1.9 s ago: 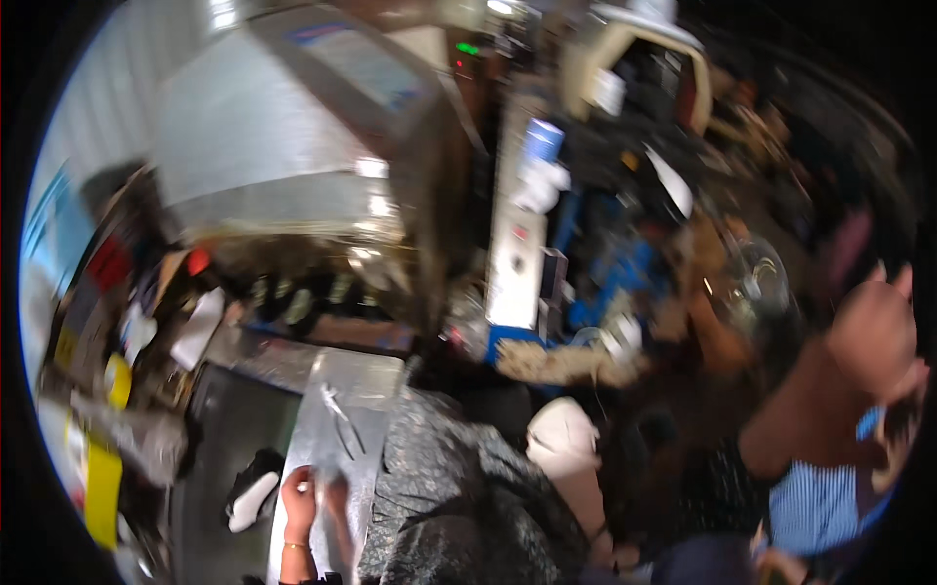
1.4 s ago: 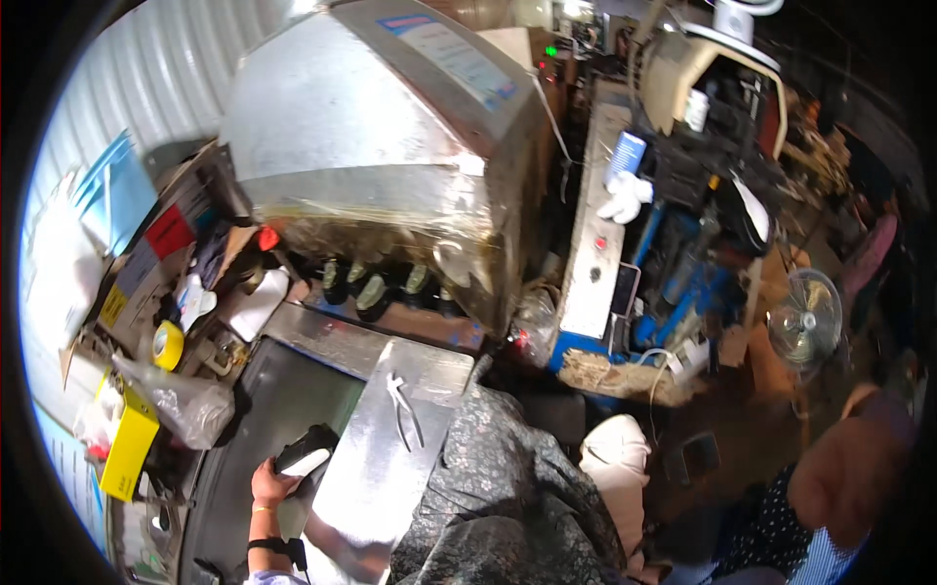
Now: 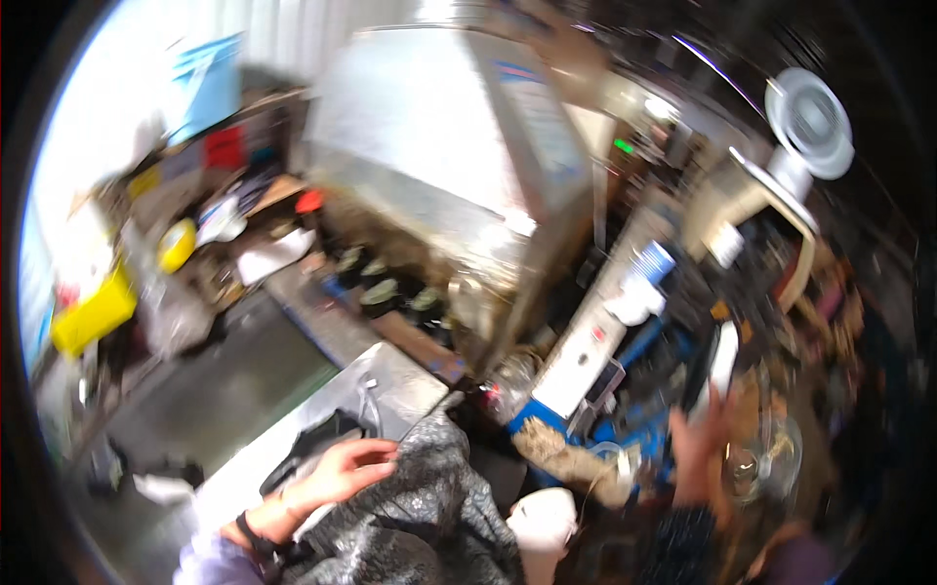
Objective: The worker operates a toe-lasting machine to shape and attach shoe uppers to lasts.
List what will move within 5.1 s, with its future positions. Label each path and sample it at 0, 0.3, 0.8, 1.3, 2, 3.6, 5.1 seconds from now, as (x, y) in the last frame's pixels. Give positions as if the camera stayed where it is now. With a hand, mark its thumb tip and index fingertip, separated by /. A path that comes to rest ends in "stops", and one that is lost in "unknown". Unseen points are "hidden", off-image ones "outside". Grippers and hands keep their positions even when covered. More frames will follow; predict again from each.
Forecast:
black shoe on green last with white insole: (714, 366) (453, 467) (384, 331) (385, 319) stops
black shoe on green last with white insole: (312, 446) (312, 446) (312, 446) (329, 451) (445, 476) (447, 515) (437, 514)
left hand: (392, 468)/(399, 451) (406, 416)/(439, 445) (374, 340)/(373, 318) (335, 454)/(339, 406) (402, 498)/(395, 444) (424, 467)/(427, 447) (426, 468)/(427, 446)
right hand: (683, 420)/(716, 388) (508, 512)/(497, 500) (768, 525)/(805, 512) (510, 526)/(519, 499) (461, 430)/(488, 399) (438, 508)/(460, 480) (638, 502)/(598, 484)

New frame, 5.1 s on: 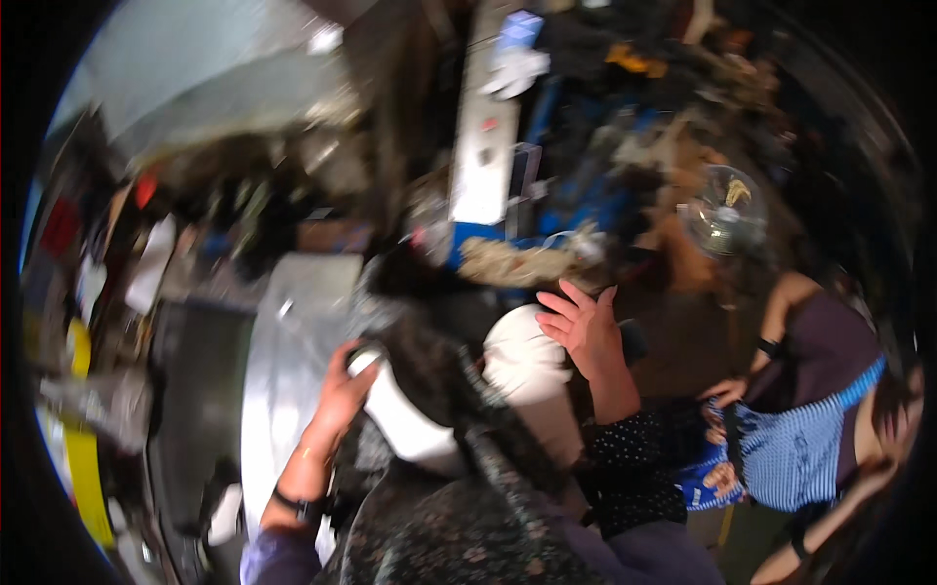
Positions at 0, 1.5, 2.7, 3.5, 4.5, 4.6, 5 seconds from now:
black shoe on green last with white insole: (406, 414) (409, 406) (379, 391) (583, 157) (643, 111) (630, 101) (644, 89)
left hand: (377, 366)/(365, 342) (366, 355)/(360, 334) (307, 363)/(340, 355) (400, 397)/(402, 387) (393, 407)/(394, 400) (394, 412)/(396, 403) (281, 457)/(262, 445)
right hand: (614, 289)/(561, 285) (418, 417)/(414, 392) (379, 397)/(381, 368) (588, 237)/(605, 192) (617, 150)/(642, 119) (611, 139)/(626, 118) (633, 100)/(641, 85)

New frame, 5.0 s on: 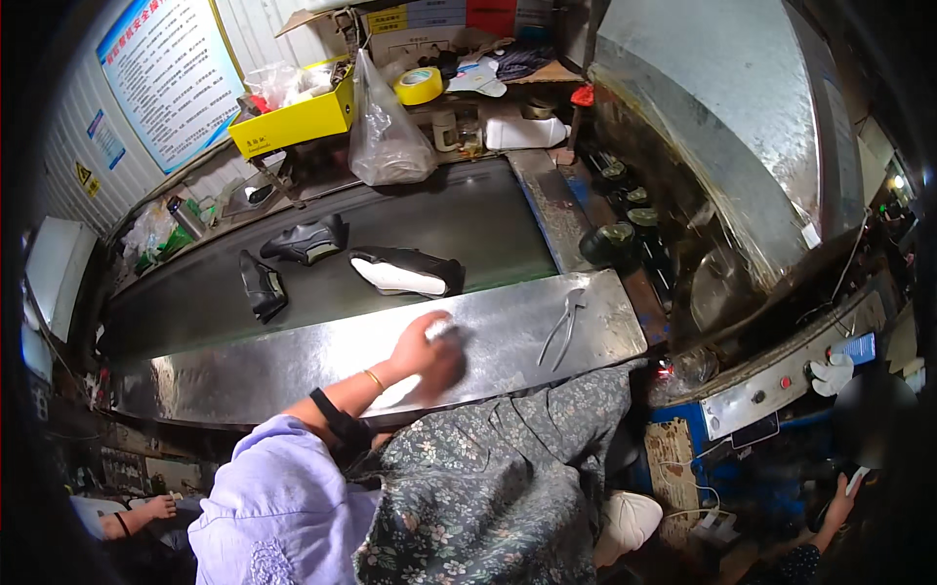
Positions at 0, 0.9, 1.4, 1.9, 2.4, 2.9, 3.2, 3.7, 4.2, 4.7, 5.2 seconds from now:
black shoe on green last with white insole: (855, 480) (855, 494) (855, 494) (855, 494) (855, 494) (855, 494) (855, 494) (855, 494) (855, 494) (837, 503) (760, 461)
black shoe on green last with white insole: (406, 272) (467, 257) (576, 462) (562, 450) (551, 451) (560, 452) (557, 458) (542, 420) (569, 426) (515, 354) (521, 347)
left hand: (443, 338)/(446, 316) (441, 258)/(446, 264) (553, 436)/(586, 373) (588, 424)/(605, 386) (574, 416)/(586, 387) (579, 418)/(589, 392) (579, 427)/(589, 397) (578, 382)/(558, 373) (528, 426)/(540, 388) (460, 392)/(483, 344) (626, 434)/(639, 426)
right hand: (844, 478)/(857, 472) (627, 479)/(634, 471) (603, 404)/(616, 388) (586, 424)/(602, 409) (590, 444)/(557, 443) (570, 435)/(589, 434) (553, 473)/(568, 464) (556, 423)/(577, 424) (568, 426)/(586, 418) (804, 501)/(837, 493) (668, 508)/(747, 503)

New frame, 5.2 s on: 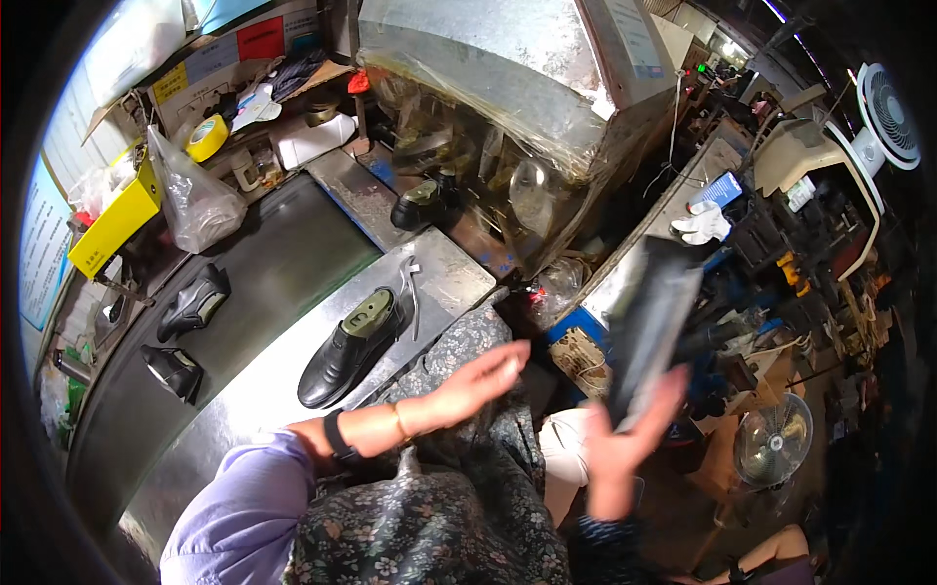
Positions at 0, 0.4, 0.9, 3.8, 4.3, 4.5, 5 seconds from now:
black shoe on green last with white insole: (651, 329) (438, 461) (475, 221) stops
left hand: (507, 367)/(521, 354) (432, 421)/(446, 367) (436, 360)/(447, 351) unknown
right hand: (592, 412)/(668, 371) (491, 462)/(472, 436) (433, 348)/(442, 318) unknown

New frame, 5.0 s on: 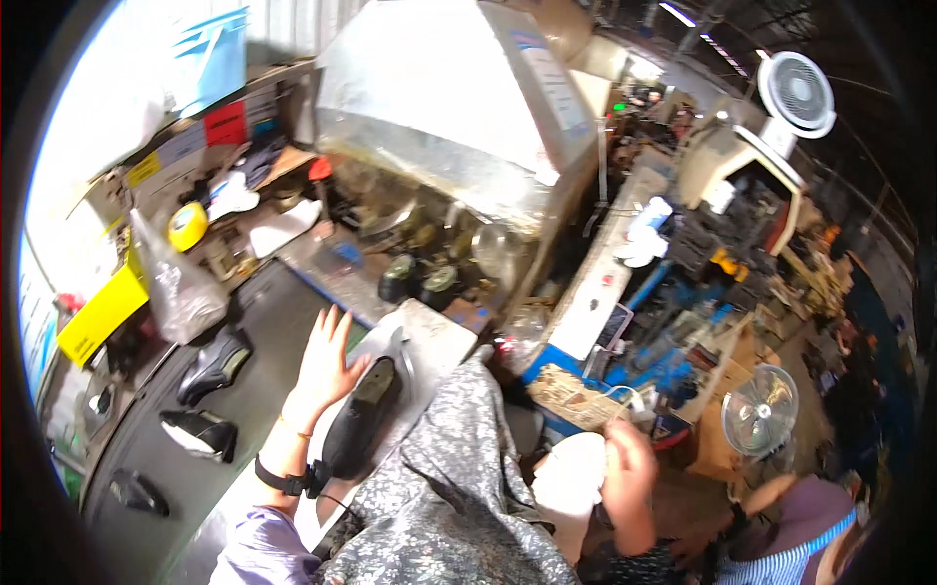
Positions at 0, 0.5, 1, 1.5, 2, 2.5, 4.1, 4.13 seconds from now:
black shoe on green last with white insole: (360, 418) (355, 409) (623, 348) (726, 292) (727, 309) (721, 294) (723, 302) (723, 302)
black shoe on green last with white insole: (214, 366) (214, 366) (214, 366) (214, 366) (214, 366) (214, 366) (482, 433) (481, 441)
left hand: (375, 363)/(355, 318) (366, 396)/(345, 364) (482, 441)/(488, 416) (458, 460)/(462, 454) (455, 459)/(460, 449) (445, 448)/(451, 441) (439, 408)/(448, 389) (453, 412)/(461, 385)
right hand: (616, 456)/(617, 442) (471, 469)/(464, 458) (621, 403)/(642, 361) (710, 328)/(729, 303) (689, 339)/(713, 312) (703, 325)/(722, 297) (538, 393)/(543, 368) (518, 406)/(519, 384)

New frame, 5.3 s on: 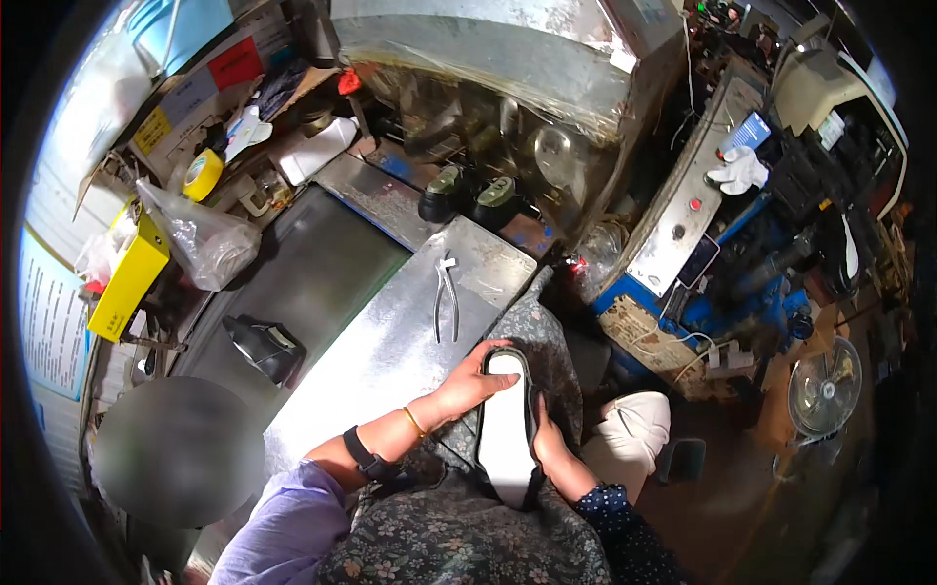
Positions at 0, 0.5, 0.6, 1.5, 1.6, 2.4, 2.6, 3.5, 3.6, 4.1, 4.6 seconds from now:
black shoe on green last with white insole: (842, 252) (842, 252) (842, 252) (842, 252) (842, 252) (725, 298) (488, 401) (422, 166) (431, 166) (465, 170) (465, 170)
black shoe on green last with white insole: (505, 426) (511, 422) (515, 404) (490, 398) (458, 388) (377, 338) stops
left hand: (518, 378)/(515, 345) (522, 361)/(526, 337) (501, 338)/(516, 331) (474, 422)/(465, 404) (441, 401)/(451, 400) (475, 328)/(512, 352) (444, 334)/(475, 356) (417, 178)/(409, 163) (429, 186)/(424, 172) (511, 255)/(516, 248) (540, 341)/(548, 336)
right hand: (537, 400)/(531, 406) (525, 415)/(536, 387) (521, 405)/(534, 382) (514, 397)/(532, 378) (536, 387)/(551, 359) (696, 384)/(738, 340) (570, 431)/(548, 426) (770, 519)/(829, 511) (761, 487)/(798, 468) (667, 484)/(665, 472) (575, 518)/(574, 505)

